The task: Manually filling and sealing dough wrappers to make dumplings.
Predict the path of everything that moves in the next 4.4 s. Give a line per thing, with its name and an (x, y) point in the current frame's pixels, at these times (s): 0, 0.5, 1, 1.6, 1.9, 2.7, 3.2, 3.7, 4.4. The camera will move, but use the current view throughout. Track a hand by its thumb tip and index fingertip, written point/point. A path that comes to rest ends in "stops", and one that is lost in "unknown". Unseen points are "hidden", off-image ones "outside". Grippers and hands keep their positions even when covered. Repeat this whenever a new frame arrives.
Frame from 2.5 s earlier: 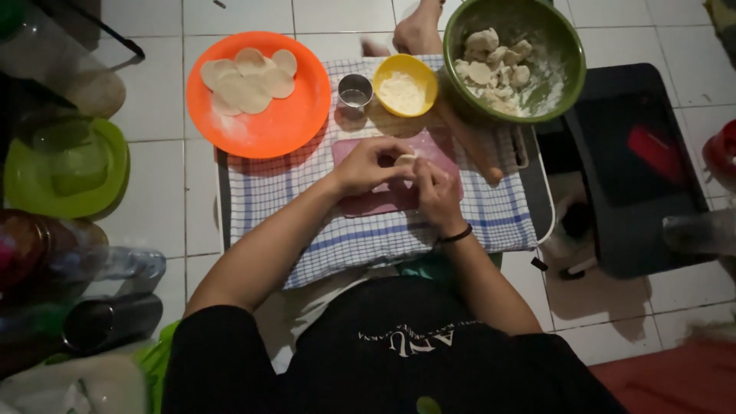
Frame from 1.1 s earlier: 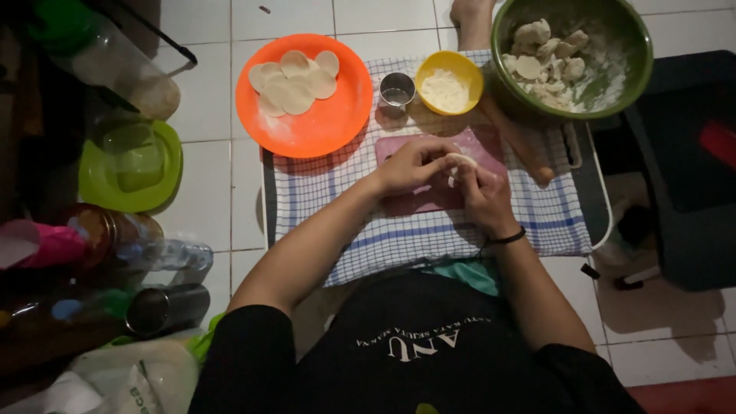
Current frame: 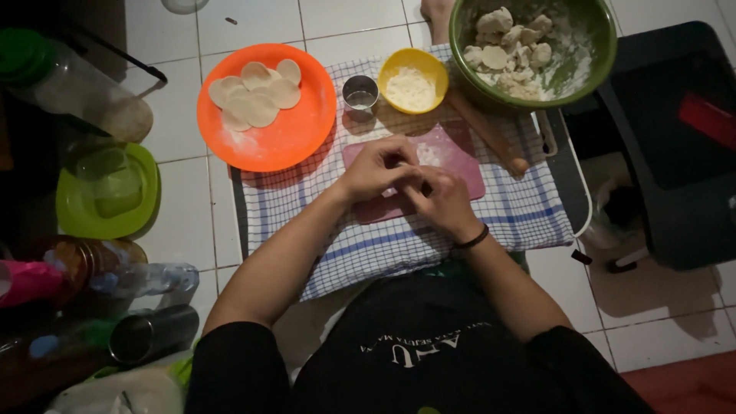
pale dough wrapper: (416, 177) (421, 176) (421, 169) (421, 174) (419, 170) (418, 162) (415, 167) stops
left hand: (422, 174)/(418, 170) (424, 169)/(425, 165) (417, 164)/(414, 162) (418, 172)/(415, 173) (421, 176)/(422, 165) (411, 154)/(415, 159) stops
right hand: (400, 183)/(411, 184) (407, 182)/(426, 194) (404, 178)/(417, 189) (401, 181)/(413, 190) (406, 180)/(405, 183) (405, 170)/(416, 192) stops

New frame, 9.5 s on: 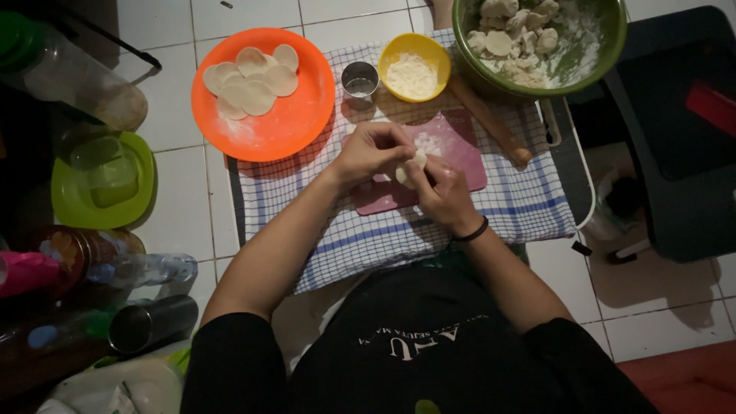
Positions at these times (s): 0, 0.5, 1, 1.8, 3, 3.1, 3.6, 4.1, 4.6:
pale dough wrapper: (412, 166) (414, 162) (419, 154) (417, 157) (418, 164) (418, 163) (412, 157) (411, 159) (411, 137)
left hand: (418, 157)/(414, 151) (417, 153)/(420, 146) (415, 145)/(421, 129) (414, 144)/(418, 133) (422, 166)/(421, 155) (423, 165)/(421, 155) (421, 166)/(418, 152) (420, 166)/(418, 154) (412, 138)/(409, 135)
right hand: (405, 162)/(414, 183) (418, 163)/(417, 180) (422, 155)/(419, 175) (413, 154)/(420, 176) (408, 171)/(415, 180) (405, 172)/(414, 179) (408, 177)/(419, 181) (407, 171)/(417, 186) (415, 150)/(430, 160)

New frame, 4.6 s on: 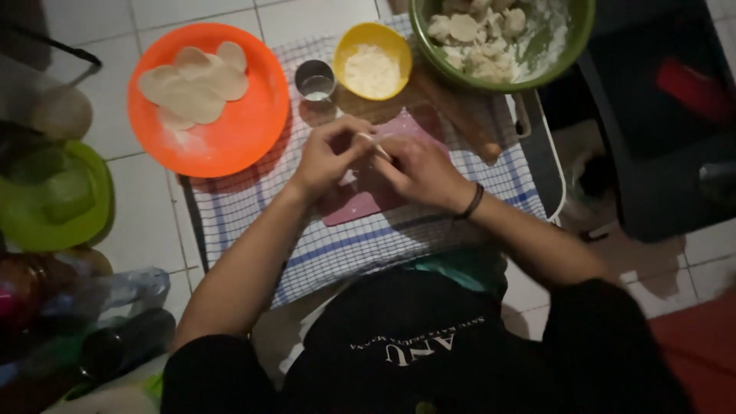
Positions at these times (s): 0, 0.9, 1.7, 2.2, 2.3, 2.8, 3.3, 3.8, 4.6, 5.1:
pale dough wrapper: (371, 147) (381, 147) (374, 130) (375, 135) (376, 131) (359, 126) (364, 124) (364, 132) (369, 137) (373, 128)
left hand: (373, 147)/(370, 144) (371, 140)/(373, 140) (361, 122)/(366, 136) (372, 130)/(368, 130) (368, 123)/(367, 125) (358, 123)/(352, 130) (362, 124)/(361, 128) (368, 129)/(366, 131) (363, 121)/(357, 131) (359, 120)/(363, 122)
right hand: (376, 162)/(393, 171) (368, 152)/(380, 161) (362, 144)/(377, 159) (366, 154)/(380, 166) (366, 151)/(383, 166) (359, 145)/(380, 158) (357, 145)/(379, 158) (361, 150)/(384, 160) (360, 149)/(387, 159) (361, 146)/(376, 153)

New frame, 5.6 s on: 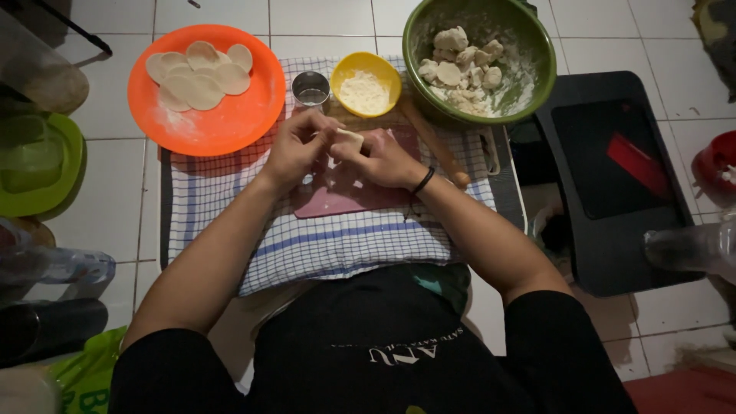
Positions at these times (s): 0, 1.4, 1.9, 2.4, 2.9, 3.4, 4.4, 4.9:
pale dough wrapper: (348, 140) (349, 141) (352, 145) (353, 145) (352, 144) (349, 143) (346, 148) (342, 155)
left hand: (334, 122)/(328, 137) (337, 127)/(329, 165) (341, 133)/(333, 165) (342, 127)/(334, 164) (345, 134)/(340, 162) (351, 135)/(335, 168) (345, 134)/(329, 161) (339, 131)/(332, 169)

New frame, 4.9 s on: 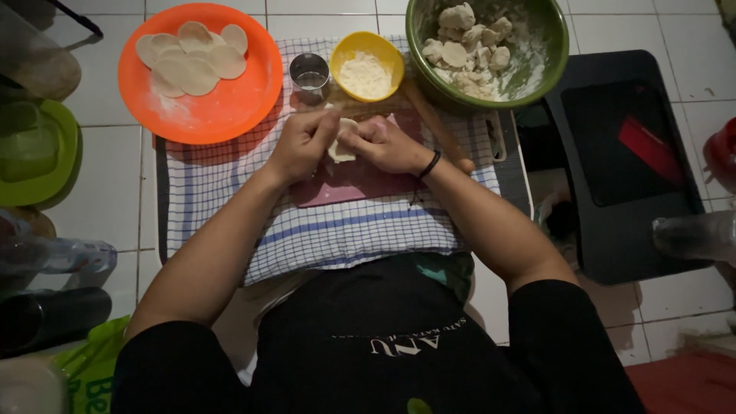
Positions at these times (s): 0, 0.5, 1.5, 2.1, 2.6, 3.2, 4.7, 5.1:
left hand: (340, 113)/(332, 153) (327, 105)/(326, 143) (340, 117)/(325, 157) (346, 120)/(333, 158) (339, 108)/(327, 159) (337, 115)/(324, 159) (351, 122)/(339, 150) (338, 116)/(331, 139)

